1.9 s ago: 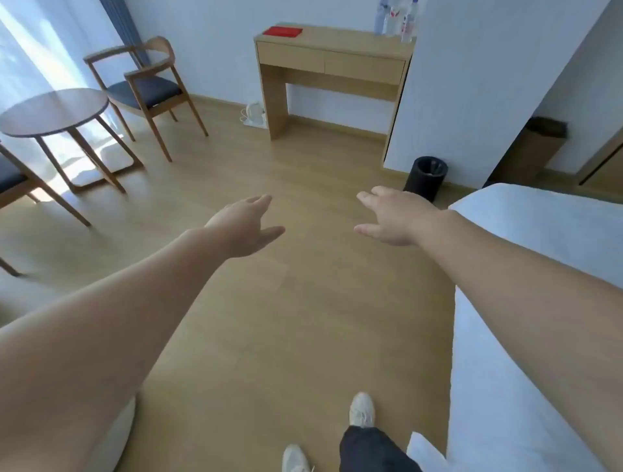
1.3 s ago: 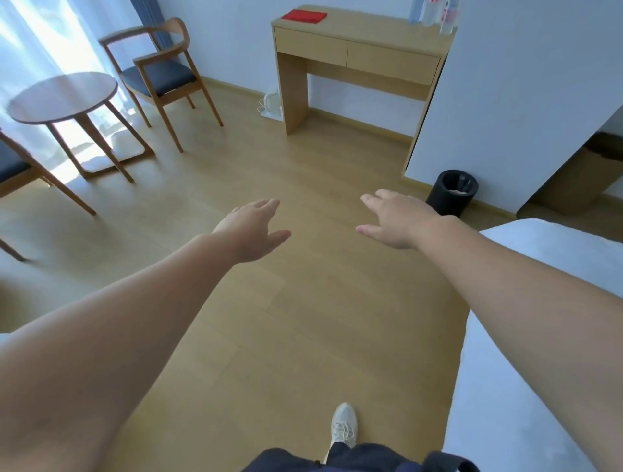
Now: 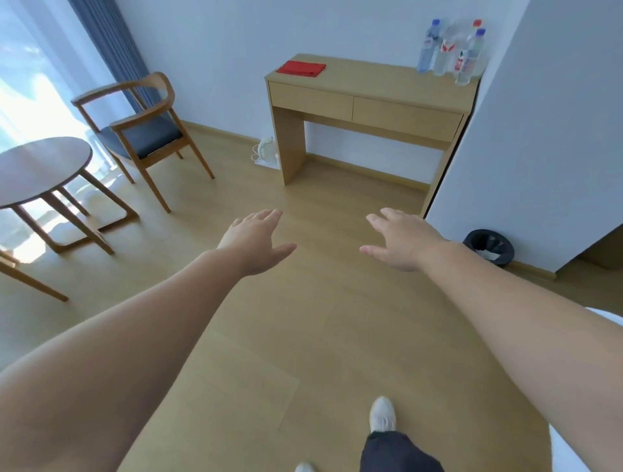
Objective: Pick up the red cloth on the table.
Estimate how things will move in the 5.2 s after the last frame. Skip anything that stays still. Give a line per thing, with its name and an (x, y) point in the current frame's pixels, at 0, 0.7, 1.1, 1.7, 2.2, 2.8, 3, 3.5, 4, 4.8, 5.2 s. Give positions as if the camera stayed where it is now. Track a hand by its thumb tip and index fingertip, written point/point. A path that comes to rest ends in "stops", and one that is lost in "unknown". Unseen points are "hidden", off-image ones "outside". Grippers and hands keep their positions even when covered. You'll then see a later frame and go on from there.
left hand: (295, 242)/(278, 205) (343, 162)/(326, 142) (330, 141)/(314, 124) (292, 109)/(283, 97) (292, 95)/(284, 86) (297, 75)/(289, 68) (290, 74)/(282, 68) (269, 61)/(267, 56) (273, 57)/(273, 52) (286, 63)/(288, 60) (283, 54)/(288, 51)
right hand: (361, 246)/(369, 212) (384, 159)/(383, 141) (370, 139)/(370, 124) (328, 110)/(331, 101) (319, 97)/(322, 90) (317, 77)/(318, 73) (310, 76)/(311, 71) (288, 68)/(293, 64) (293, 66)/(299, 63) (298, 74)/(302, 69) (304, 64)/(301, 65)

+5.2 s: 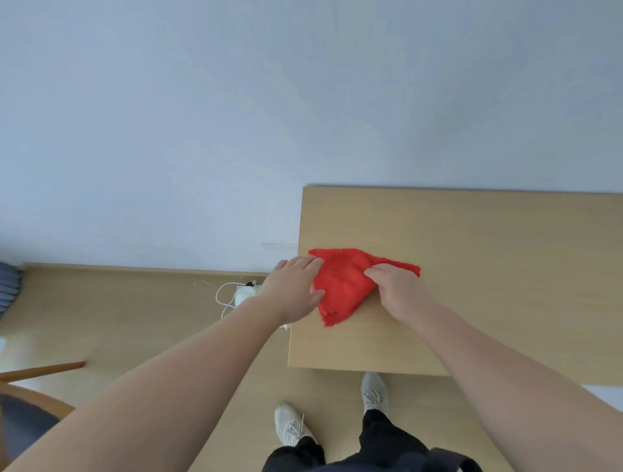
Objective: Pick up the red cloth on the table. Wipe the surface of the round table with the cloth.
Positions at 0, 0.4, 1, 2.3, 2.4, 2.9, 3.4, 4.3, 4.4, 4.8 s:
red cloth: (354, 278) (314, 246) (201, 282) hidden hidden hidden hidden outside outside outside
left hand: (324, 284)/(321, 252) (283, 230)/(290, 194) (155, 273)/(160, 272) unknown
right hand: (384, 280)/(364, 268) (342, 230)/(310, 233) (231, 233)/(205, 254) unknown

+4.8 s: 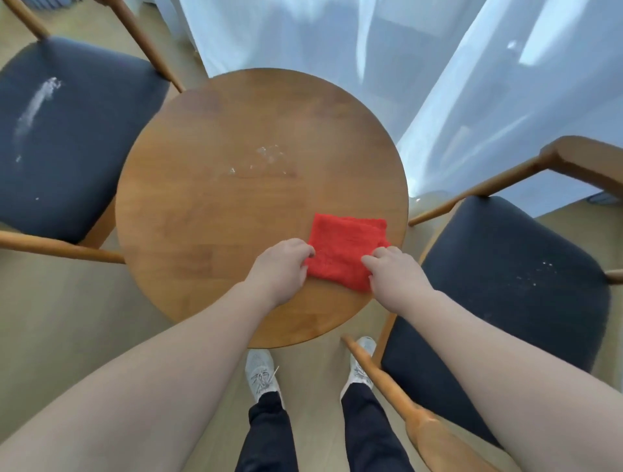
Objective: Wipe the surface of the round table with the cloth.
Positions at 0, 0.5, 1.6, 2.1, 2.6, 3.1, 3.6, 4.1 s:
red cloth: (348, 250) (347, 247) (330, 222) (319, 186) (308, 282) (285, 301) (268, 239) (266, 189)
left hand: (306, 259)/(315, 247) (275, 281)/(272, 263) (256, 283)/(258, 258) (257, 283)/(259, 257) (248, 284)/(250, 258) (209, 283)/(207, 258) stops
right hand: (374, 266)/(362, 260) (324, 263)/(317, 235) (305, 237)/(307, 211) (294, 196)/(297, 169) (285, 303)/(282, 274) (266, 330)/(256, 301) (248, 263)/(242, 236) (242, 202)/(243, 174)

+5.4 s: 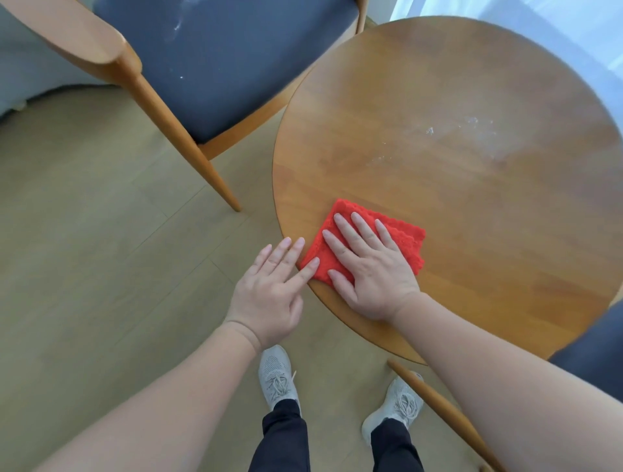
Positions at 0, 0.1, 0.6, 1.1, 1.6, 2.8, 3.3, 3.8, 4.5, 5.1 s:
red cloth: (364, 248) (362, 242) (405, 157) (377, 190) (329, 212) (351, 106) (433, 125) (531, 147) (608, 205) (533, 116)
left hand: (294, 289)/(314, 261) (291, 286)/(309, 260) (282, 267)/(298, 247) (264, 270)/(275, 246) (254, 264)/(261, 240) (299, 197)/(305, 186) (375, 159)/(367, 124) (381, 174)/(380, 154) stops
right hand: (330, 271)/(328, 233) (331, 266)/(327, 228) (372, 164)/(376, 132) (348, 198)/(348, 164) (298, 233)/(291, 199) (321, 106)/(324, 77) (407, 124)/(412, 95) (504, 140)/(516, 115) (587, 182)/(613, 170) (504, 105)/(523, 84)

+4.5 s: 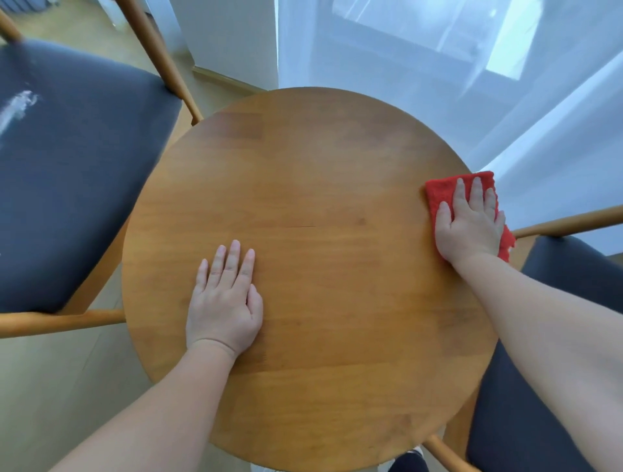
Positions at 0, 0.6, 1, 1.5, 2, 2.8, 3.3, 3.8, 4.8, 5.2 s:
red cloth: (470, 216) (374, 161) (268, 164) (211, 160) (266, 123) (445, 173) (480, 218) (429, 152) (329, 138) (428, 225)
left hand: (250, 284)/(244, 256) (248, 284)/(248, 255) (241, 285)/(237, 258) (243, 286)/(238, 257) (241, 286)/(238, 256) (239, 286)/(230, 256) (240, 285)/(229, 256) (240, 285)/(232, 256) (241, 283)/(235, 254) (244, 287)/(241, 266)
right hand: (445, 203)/(462, 180) (343, 161)/(353, 132) (232, 174)/(230, 141) (177, 175)/(168, 144) (233, 129)/(233, 100) (420, 162)/(436, 139) (461, 197)/(486, 181) (398, 136)/(419, 116) (300, 146)/(302, 116) (397, 222)/(405, 192)

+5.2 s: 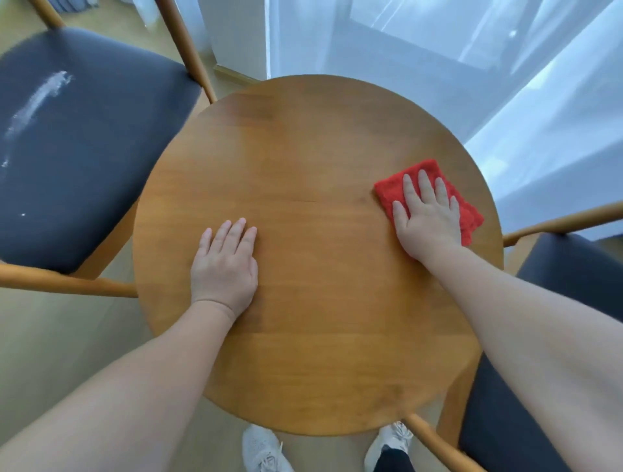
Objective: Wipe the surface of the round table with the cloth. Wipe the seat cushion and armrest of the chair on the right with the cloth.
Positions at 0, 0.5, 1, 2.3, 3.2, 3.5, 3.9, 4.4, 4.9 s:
red cloth: (427, 205) (438, 396) hidden outside outside outside (495, 429) (520, 437) outside
left hand: (247, 251)/(246, 235) (344, 378)/(357, 342) unknown
right hand: (397, 201)/(407, 175) (442, 359)/(417, 355) unknown

